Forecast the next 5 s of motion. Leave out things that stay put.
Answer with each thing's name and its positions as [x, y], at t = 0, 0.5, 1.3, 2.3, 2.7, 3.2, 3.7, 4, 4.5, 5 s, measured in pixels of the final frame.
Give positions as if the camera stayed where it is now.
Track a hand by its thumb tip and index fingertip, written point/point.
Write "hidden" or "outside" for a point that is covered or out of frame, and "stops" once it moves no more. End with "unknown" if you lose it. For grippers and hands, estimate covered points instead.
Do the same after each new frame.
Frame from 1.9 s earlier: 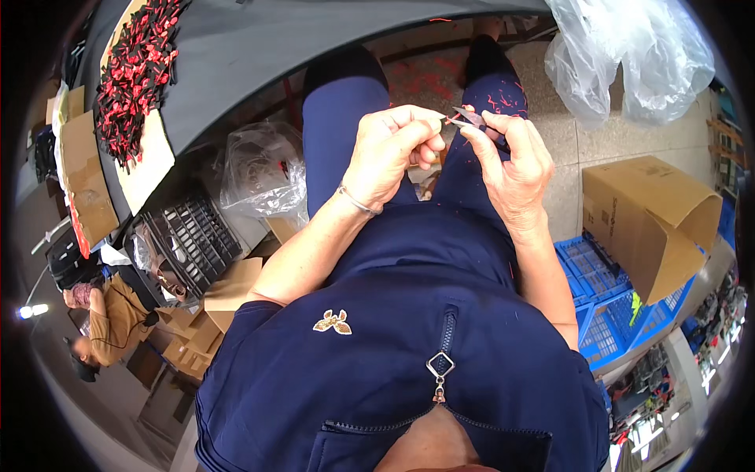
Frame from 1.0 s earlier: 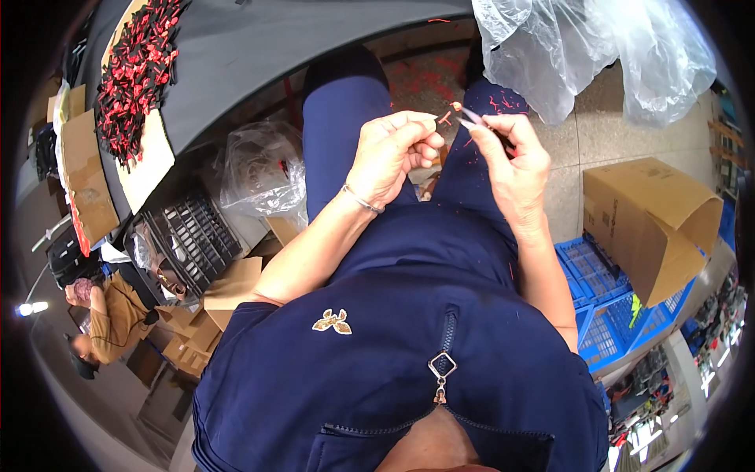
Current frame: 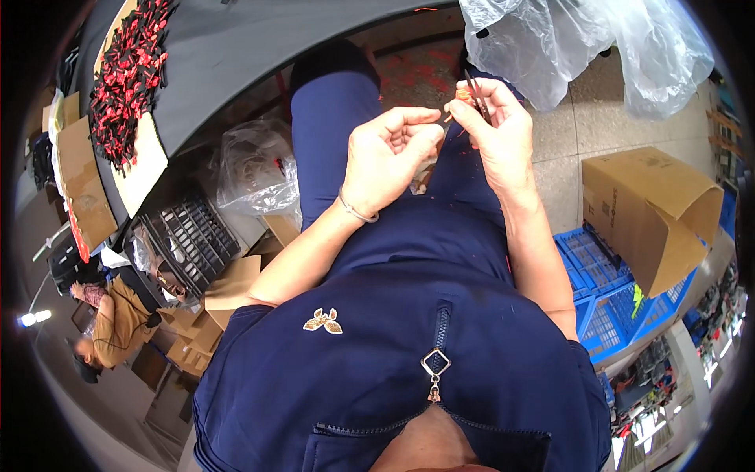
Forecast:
black thread snips: [478, 99] [459, 124] [500, 102] [486, 104] [490, 104] [470, 107] [483, 110] [499, 102] [488, 105] [486, 97]
black and red zipper pull tab: hidden hidden hidden hidden outside [446, 81] [458, 86] [458, 77] [461, 86] [457, 112]
left hand: [437, 131]/[439, 121] [420, 122]/[428, 124] [275, 172]/[275, 166] outside [286, 6]/[292, 6] [417, 89]/[424, 88] [430, 89]/[436, 88] [424, 81]/[433, 82] [434, 88]/[445, 89] [452, 117]/[451, 111]
right hand: [453, 104]/[459, 88] [449, 129]/[461, 115] [485, 99]/[493, 98] [476, 101]/[490, 96] [470, 103]/[486, 87] [448, 114]/[473, 95] [462, 112]/[483, 104] [472, 107]/[497, 94] [465, 110]/[488, 92] [472, 100]/[474, 90]

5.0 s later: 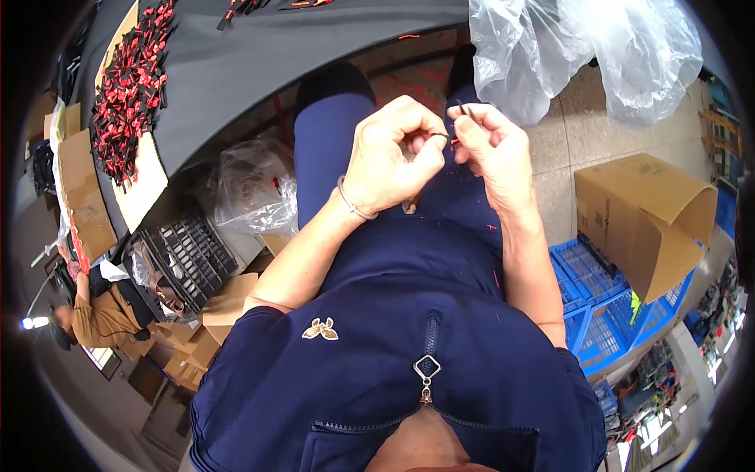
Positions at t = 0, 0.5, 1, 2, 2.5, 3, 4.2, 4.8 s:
black thread snips: [470, 119] [477, 129] [466, 148] [469, 143] [477, 134] [488, 133] [473, 125] [484, 150]
black and red zipper pull tab: [441, 136] [444, 134] [444, 125] [435, 138] [344, 134] hidden hidden hidden
black and red zipper pull tab: hidden hidden hidden hidden hidden hidden outside [418, 108]
left hand: [436, 140]/[435, 135] [428, 139]/[436, 134] [422, 134]/[429, 134] [416, 134]/[424, 136] [324, 148]/[331, 144] [266, 188]/[259, 177] outside [403, 117]/[413, 101]
right hand: [455, 123]/[458, 113] [450, 128]/[461, 107] [450, 147]/[467, 143] [453, 143]/[468, 141] [455, 134]/[457, 127] [471, 127]/[476, 125] [467, 123]/[472, 116] [460, 142]/[467, 136]

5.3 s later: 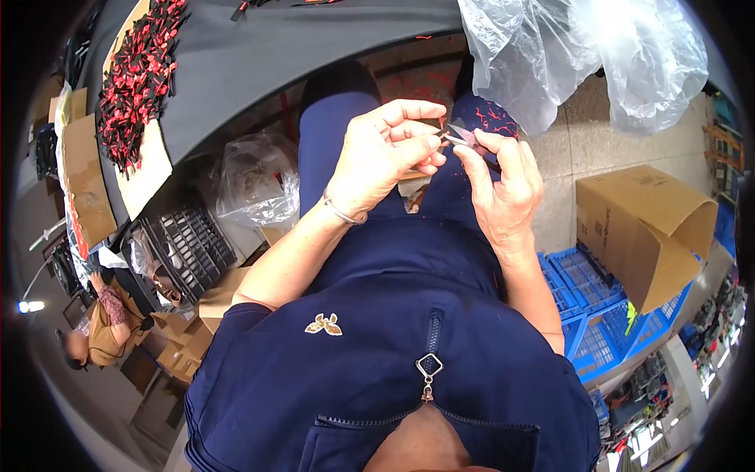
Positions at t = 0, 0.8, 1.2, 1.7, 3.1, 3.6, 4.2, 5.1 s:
black thread snips: [475, 145] [481, 129] [481, 136] [483, 143] [488, 137] [483, 135] [484, 135] [476, 135]
black and red zipper pull tab: [441, 133] [458, 132] [446, 137] [448, 134] [261, 146] hidden hidden hidden
left hand: [436, 136]/[439, 112] [446, 146]/[446, 123] [442, 142]/[440, 122] [437, 136]/[438, 137] [261, 152]/[261, 146] [253, 158]/[249, 145] [304, 14]/[300, 3] [310, 28]/[318, 32]
right hand: [461, 149]/[480, 138] [464, 135]/[471, 127] [460, 137]/[462, 126] [470, 147]/[490, 133] [470, 134]/[483, 125] [466, 132]/[482, 122] [472, 130]/[483, 125] [463, 134]/[472, 127]

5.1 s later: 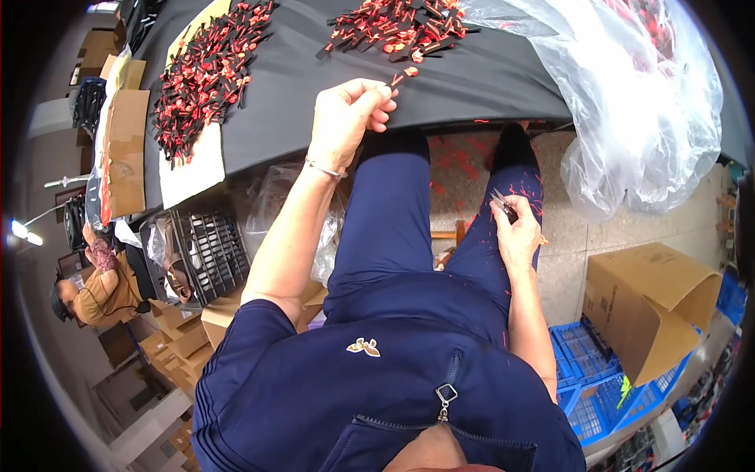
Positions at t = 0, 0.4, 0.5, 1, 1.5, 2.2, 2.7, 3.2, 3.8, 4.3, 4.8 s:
black thread snips: [506, 208] [503, 190] [498, 190] [493, 189] [514, 177] [504, 190] [502, 207] [497, 209] [509, 203] [511, 202] [498, 202]
black and red zipper pull tab: [399, 80] [462, 148] [469, 157] [478, 171] [482, 185] [477, 190] [486, 179] [487, 184] [392, 176] hidden hidden
left hand: [387, 88]/[392, 92] [439, 153]/[442, 154] [447, 163]/[450, 162] [459, 175]/[463, 175] [464, 190]/[464, 189] [464, 195]/[471, 194] [469, 194]/[476, 189] [470, 198]/[476, 194] [377, 190]/[384, 185] [313, 219]/[306, 206] [397, 72]/[401, 58]
right hand: [495, 206]/[504, 201] [481, 190]/[498, 180] [478, 190]/[493, 182] [482, 188]/[496, 182] [497, 181]/[504, 178] [487, 190]/[499, 176] [489, 203]/[501, 200] [489, 204]/[499, 202] [499, 201]/[504, 197] [499, 198]/[505, 196] [483, 202]/[501, 192]

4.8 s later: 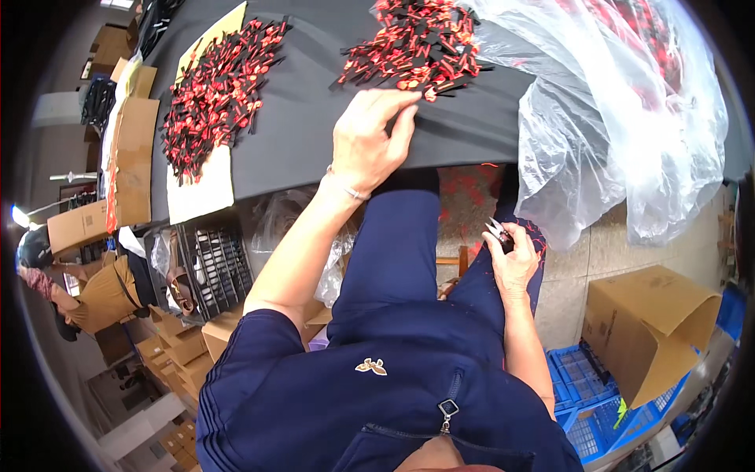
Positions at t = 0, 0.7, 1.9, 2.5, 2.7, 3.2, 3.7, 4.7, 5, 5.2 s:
black thread snips: [503, 236] [504, 234] [513, 238] [514, 238] [513, 239] [525, 228] [522, 236] [524, 238] [520, 232] [518, 232]
black and red zipper pull tab: hidden hidden [499, 217] [501, 218] [500, 220] [500, 228] [487, 230] [373, 189] hidden hidden
left hand: [410, 109]/[415, 95] [419, 72]/[416, 69] [487, 221]/[489, 224] [489, 221]/[492, 225] [488, 222]/[490, 227] [481, 235]/[483, 228] [478, 239]/[479, 233] [369, 199]/[368, 195] [307, 234]/[305, 230] [312, 242]/[312, 236]
right hand: [488, 235]/[506, 226] [490, 233]/[506, 228] [499, 239]/[519, 234] [500, 239]/[521, 235] [499, 239]/[520, 235] [511, 227]/[518, 221] [504, 235]/[517, 224] [516, 233]/[522, 232] [511, 227]/[517, 226] [508, 227]/[516, 226]

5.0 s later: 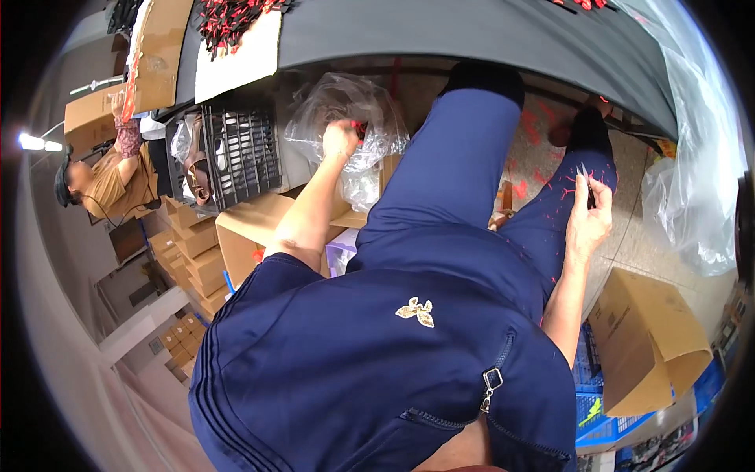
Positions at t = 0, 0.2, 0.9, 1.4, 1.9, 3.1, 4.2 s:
black thread snips: [589, 189] [586, 188] [580, 183] [582, 187] [610, 199] [613, 191] [598, 195]
black and red zipper pull tab: hidden hidden hidden hidden [588, 114] [605, 168] [594, 171]
left hand: [352, 128]/[350, 123] [356, 137]/[357, 130] [535, 1]/outside outside [567, 101]/[561, 109] [588, 163]/[581, 165] [578, 161]/[575, 168]
right hand: [582, 180]/[587, 182] [579, 178]/[585, 181] [567, 176]/[585, 179] [570, 178]/[587, 180] [591, 187]/[616, 183] [595, 183]/[622, 188] [587, 188]/[599, 192]

